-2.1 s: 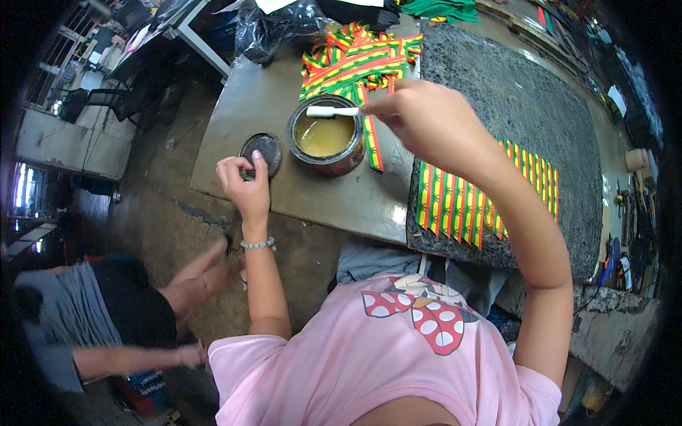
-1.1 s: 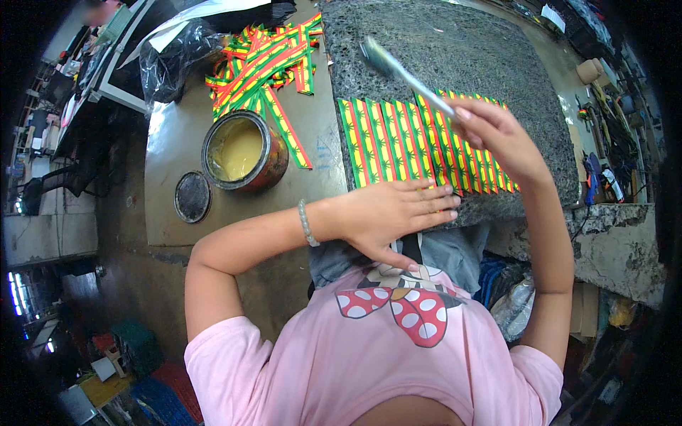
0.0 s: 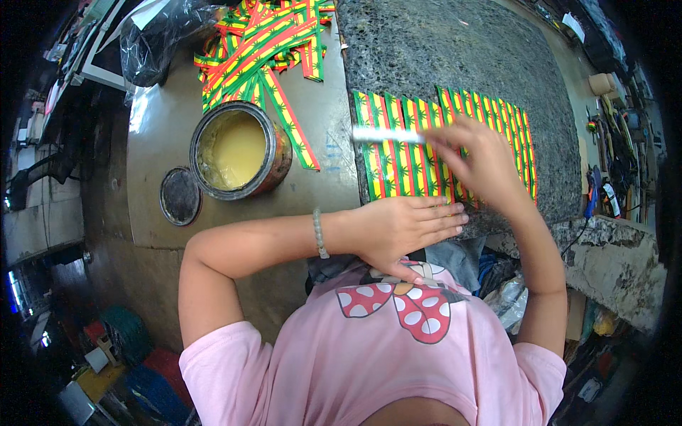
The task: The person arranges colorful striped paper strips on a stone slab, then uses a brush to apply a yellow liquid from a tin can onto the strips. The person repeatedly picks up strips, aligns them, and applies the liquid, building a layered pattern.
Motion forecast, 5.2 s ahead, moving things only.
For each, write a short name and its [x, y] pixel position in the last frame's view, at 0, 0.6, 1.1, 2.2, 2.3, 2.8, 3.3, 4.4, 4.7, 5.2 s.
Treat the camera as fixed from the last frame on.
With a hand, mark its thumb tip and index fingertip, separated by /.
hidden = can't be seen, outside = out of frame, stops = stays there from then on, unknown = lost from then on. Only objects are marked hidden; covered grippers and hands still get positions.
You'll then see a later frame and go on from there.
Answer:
white toothbrush with dark bristles: [403, 135] [431, 164] [426, 178] [292, 68] [258, 131] [270, 122] [509, 72] [431, 101] [475, 150] [459, 91]
right hand: [437, 143]/[429, 131] [463, 173]/[455, 156] [457, 179]/[446, 163] [369, 77]/[349, 65] [313, 116]/[291, 109] [309, 110]/[301, 109] [506, 99]/[476, 109] [454, 108]/[457, 104] [498, 155]/[500, 149] [482, 114]/[484, 109]

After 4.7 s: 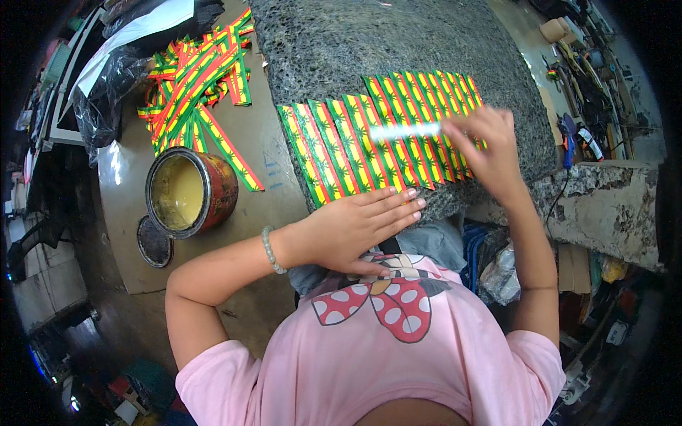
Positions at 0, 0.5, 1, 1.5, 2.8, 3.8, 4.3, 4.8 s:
white toothbrush with dark bristles: [420, 130] [390, 75] [379, 73] [399, 103] [201, 161] [359, 164] [374, 221] [388, 191]
right hand: [445, 129]/[447, 122] [419, 91]/[421, 85] [413, 84]/[416, 77] [421, 103]/[427, 97] [215, 146]/[221, 131] [385, 161]/[390, 151] [400, 217]/[404, 207] [416, 194]/[416, 182]

